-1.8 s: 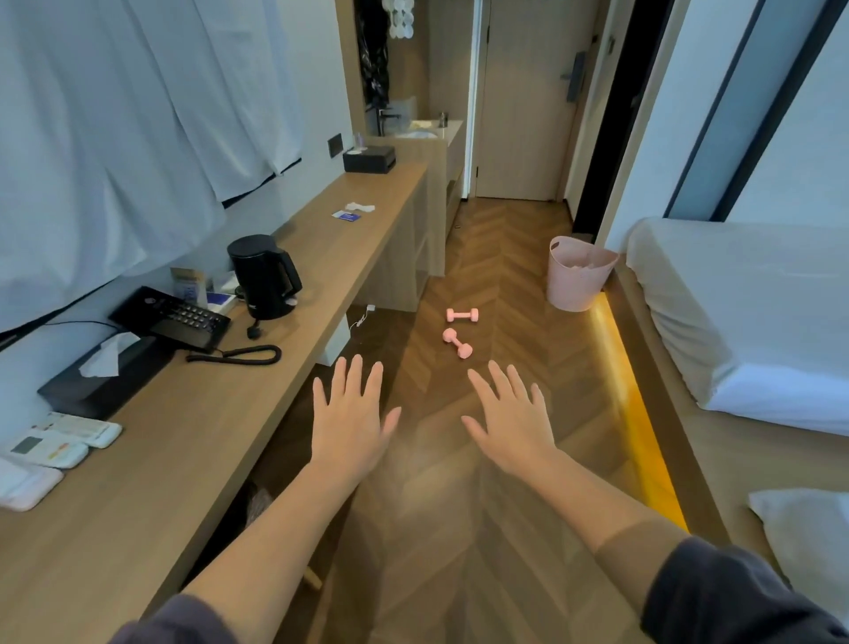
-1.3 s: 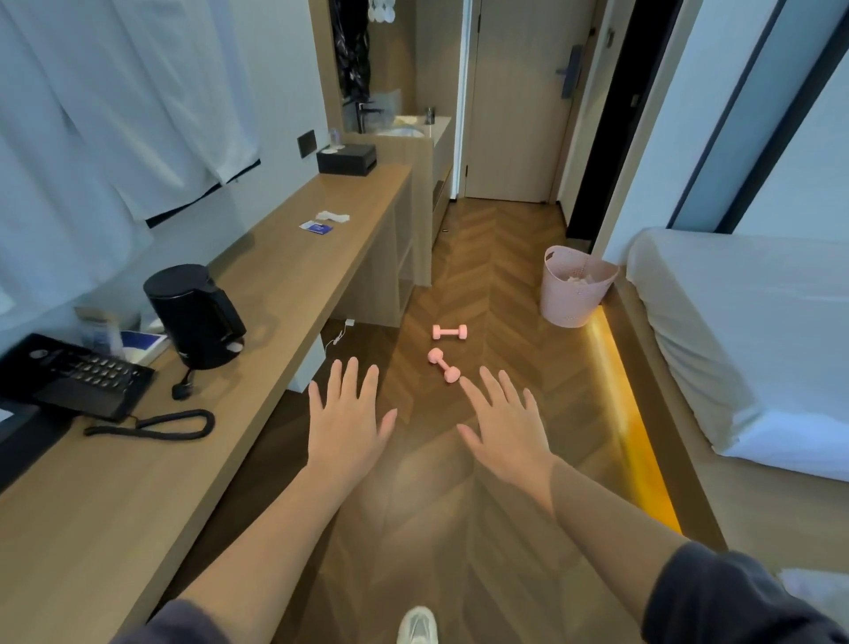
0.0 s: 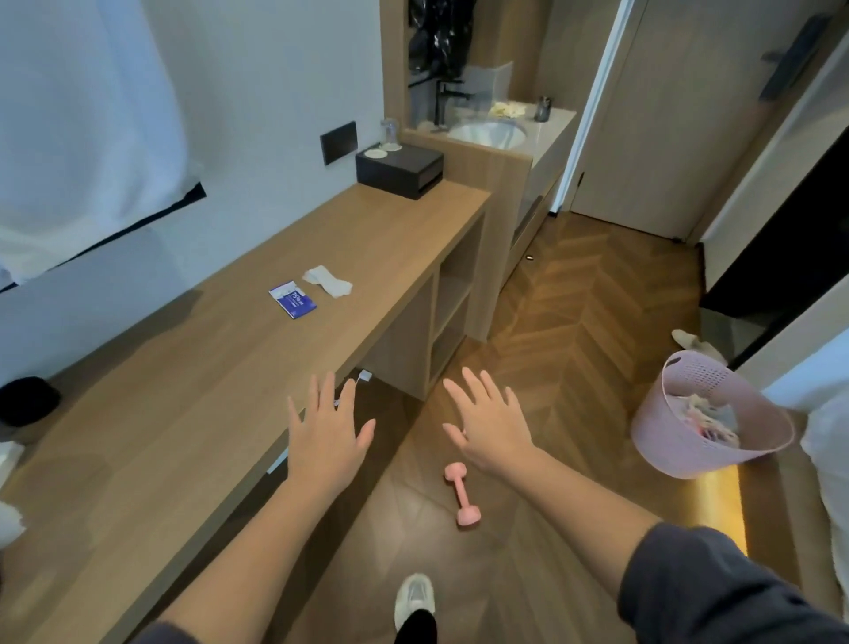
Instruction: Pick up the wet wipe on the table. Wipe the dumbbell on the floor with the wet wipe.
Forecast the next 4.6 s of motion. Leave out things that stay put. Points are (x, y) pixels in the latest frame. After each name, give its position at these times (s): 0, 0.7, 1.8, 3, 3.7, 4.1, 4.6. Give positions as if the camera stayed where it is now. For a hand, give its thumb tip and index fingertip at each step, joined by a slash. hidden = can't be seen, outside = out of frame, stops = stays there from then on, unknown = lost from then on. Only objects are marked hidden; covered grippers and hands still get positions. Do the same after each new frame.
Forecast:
white wet wipe: (328, 280) (328, 280) (328, 284) (425, 292) (478, 430) (473, 459) (456, 451)
left hand: (375, 414)/(350, 374) (387, 322)/(358, 309) (316, 272)/(308, 269) (419, 305)/(415, 302) (472, 448)/(468, 448) (467, 476)/(467, 477) (456, 486)/(451, 484)
right hand: (444, 419)/(447, 375) (443, 298)/(431, 273) (340, 284)/(340, 282) (433, 273)/(428, 288) (482, 421)/(477, 420) (476, 449)/(473, 453) (458, 445)/(454, 447)

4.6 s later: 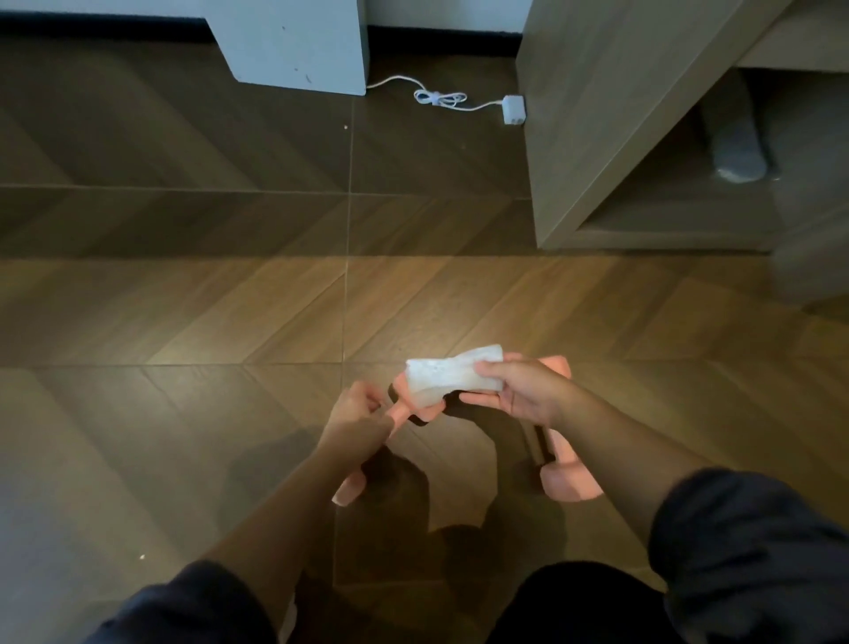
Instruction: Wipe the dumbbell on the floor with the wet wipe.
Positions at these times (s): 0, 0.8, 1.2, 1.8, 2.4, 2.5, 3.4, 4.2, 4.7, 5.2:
white wet wipe: (454, 373) (509, 231) hidden hidden (261, 350) (215, 389) hidden hidden hidden hidden
pink 1 kg dumbbell: (383, 433) (321, 357) (137, 386) (96, 426) (135, 451) (153, 472) (171, 455) (197, 442) (206, 459) (222, 470)
left hand: (387, 416)/(384, 401) (376, 327)/(371, 343) (254, 299)/(240, 329) (178, 341)/(175, 381) (240, 388)/(216, 422) (251, 391)/(237, 420) (268, 373)/(244, 416) (293, 353)/(269, 381) (308, 364)/(286, 376) (333, 383)/(301, 432)
right hand: (472, 370)/(462, 364) (479, 257)/(428, 222) (366, 195)/(242, 91) (224, 392)/(49, 316) (295, 332)/(301, 356) (274, 350)/(254, 384) unknown

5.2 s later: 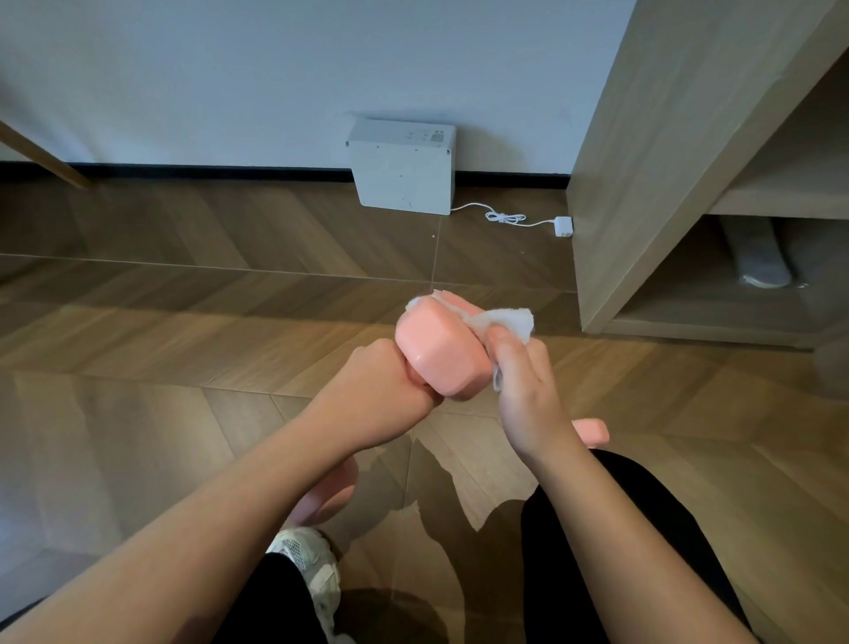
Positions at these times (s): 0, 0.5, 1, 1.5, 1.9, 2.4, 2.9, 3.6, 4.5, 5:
white wet wipe: (494, 323) (468, 342) (503, 332) (486, 329) (484, 340) (494, 339) (503, 340) (453, 338) (431, 346) (417, 359)
pink 1 kg dumbbell: (377, 417) (367, 423) (376, 407) (377, 421) (377, 420) (354, 390) (383, 355) (282, 281) (301, 302) (296, 306)
left hand: (438, 377)/(423, 397) (427, 383)/(417, 387) (440, 369)/(421, 376) (442, 397)/(428, 404) (436, 388)/(422, 391) (416, 382)/(399, 389) (411, 352)/(401, 335) (285, 223)/(265, 263) (319, 253)/(292, 283) (313, 254)/(287, 284)
right hand: (487, 326)/(479, 382) (477, 346)/(447, 383) (507, 332)/(506, 387) (486, 337)/(484, 382) (490, 342)/(486, 388) (471, 342)/(426, 339) (454, 321)/(439, 335) (432, 318)/(405, 301) (430, 338)/(395, 354) (415, 350)/(397, 301)

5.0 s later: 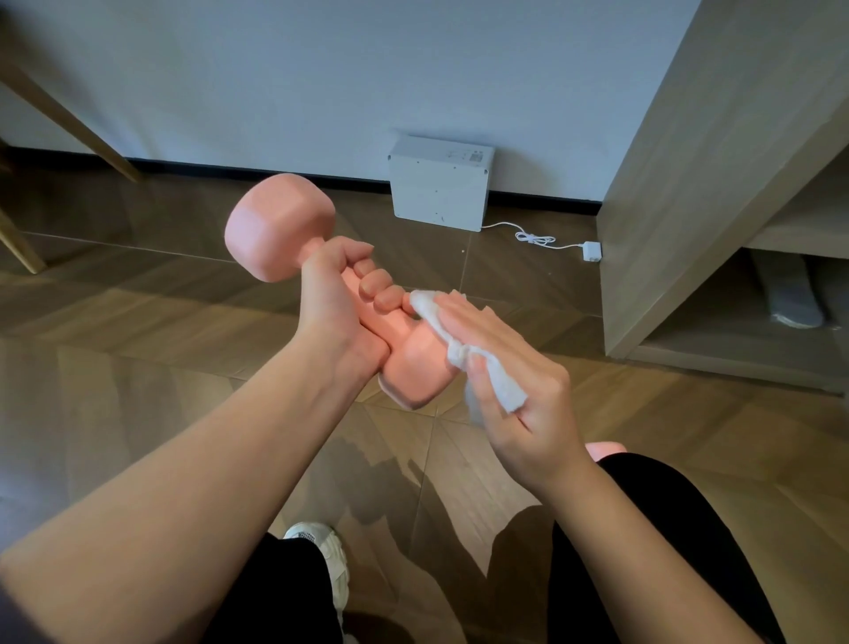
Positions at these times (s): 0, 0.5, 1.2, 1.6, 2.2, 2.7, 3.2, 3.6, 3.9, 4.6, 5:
white wet wipe: (467, 356) (462, 357) (505, 342) (487, 361) (478, 353) (477, 360) (487, 363) (463, 372) (456, 371) (449, 380) (448, 383)
pink 1 kg dumbbell: (356, 299) (358, 307) (368, 275) (342, 289) (341, 287) (356, 294) (354, 291) (327, 298) (322, 309) stops
left hand: (374, 253)/(352, 277) (376, 253)/(359, 280) (386, 194)/(379, 234) (352, 220)/(327, 258) (351, 224)/(329, 259) (359, 228)/(349, 258) (361, 220)/(337, 255) (342, 232)/(319, 264) (334, 248)/(312, 279) (341, 249)/(323, 274) (336, 254)/(321, 276)
right hand: (466, 347)/(452, 300) (461, 356)/(447, 308) (441, 382)/(442, 302) (418, 380)/(443, 296) (429, 369)/(447, 295) (394, 405)/(445, 296) (414, 404)/(448, 298) (402, 417)/(420, 311) (388, 420)/(390, 329) (402, 399)/(434, 321) (406, 396)/(434, 328)

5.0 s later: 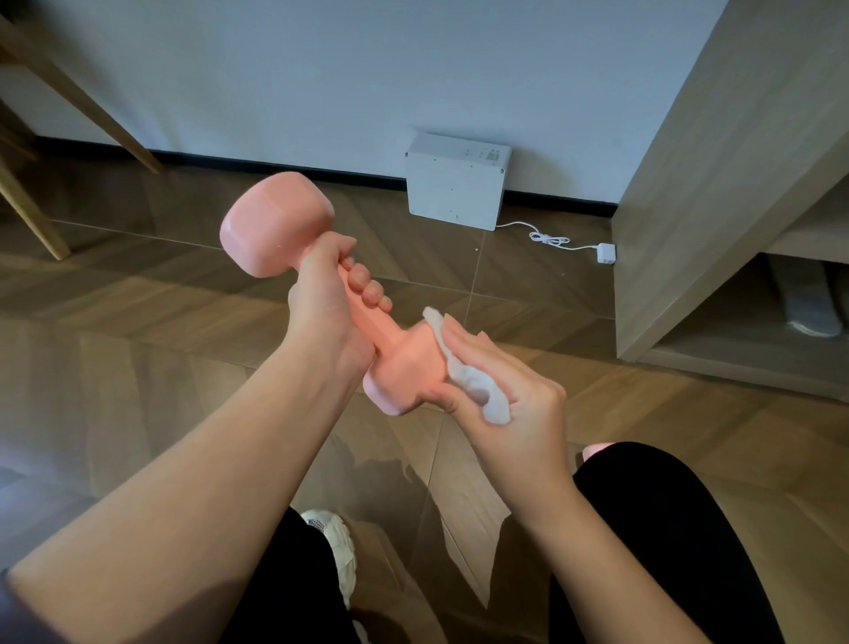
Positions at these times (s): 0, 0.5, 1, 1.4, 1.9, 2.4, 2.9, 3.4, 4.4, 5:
white wet wipe: (467, 374) (454, 369) (463, 362) (495, 371) (486, 377) (470, 381) (460, 376) (452, 389) (444, 390) (467, 376)
pink 1 kg dumbbell: (349, 301) (358, 304) (375, 304) (406, 294) (391, 304) (380, 301) (368, 303) (371, 307) (395, 311) (409, 310)
left hand: (360, 247)/(345, 268) (362, 245)/(354, 269) (385, 251)/(376, 270) (437, 228)/(413, 254) (418, 239)/(393, 264) (399, 239)/(376, 260) (380, 243)/(361, 264) (380, 248)/(361, 265) (417, 246)/(397, 266) (412, 260)/(409, 269)
right hand: (426, 385)/(455, 320) (393, 409)/(440, 309) (403, 408)/(454, 303) (430, 410)/(454, 331) (426, 407)/(451, 334) (413, 401)/(437, 320) (435, 396)/(452, 334) (447, 372)/(437, 329) (460, 350)/(436, 353) (410, 398)/(447, 343)

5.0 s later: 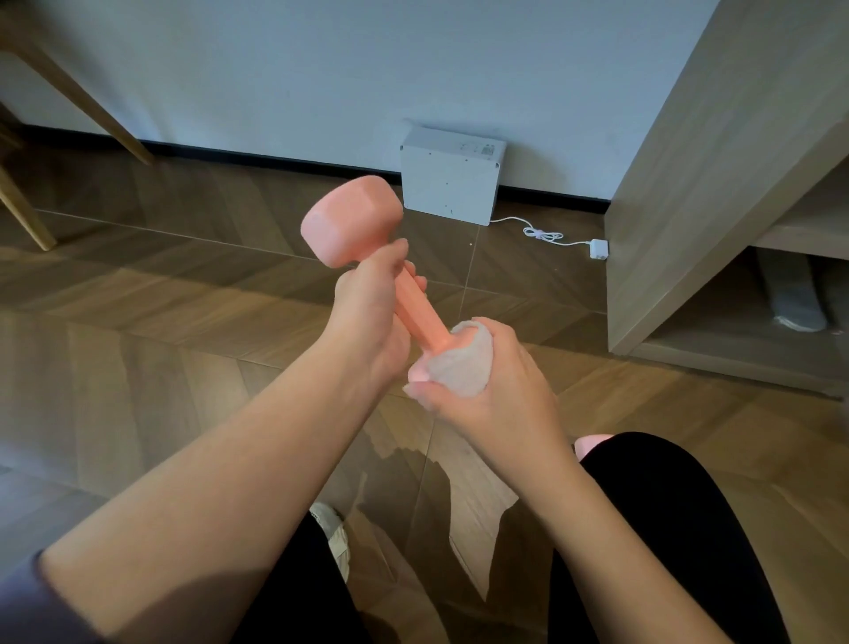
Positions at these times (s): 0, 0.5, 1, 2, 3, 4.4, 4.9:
white wet wipe: (463, 361) (486, 370) (473, 371) (466, 357) (490, 378) (480, 395) (483, 387)
pink 1 kg dumbbell: (405, 296) (429, 299) (416, 290) (394, 283) (405, 287) (420, 285) (426, 280)
left hand: (409, 247)/(405, 256) (472, 238)/(448, 258) (441, 232)/(424, 253) (411, 224)/(399, 235) (428, 219)/(405, 249) (460, 226)/(433, 255) (444, 243)/(442, 244)
right hand: (406, 381)/(443, 329) (438, 400)/(413, 364) (421, 390)/(431, 362) (455, 342)/(468, 287) (491, 330)/(452, 328) (485, 352)/(454, 343) (447, 398)/(456, 338)

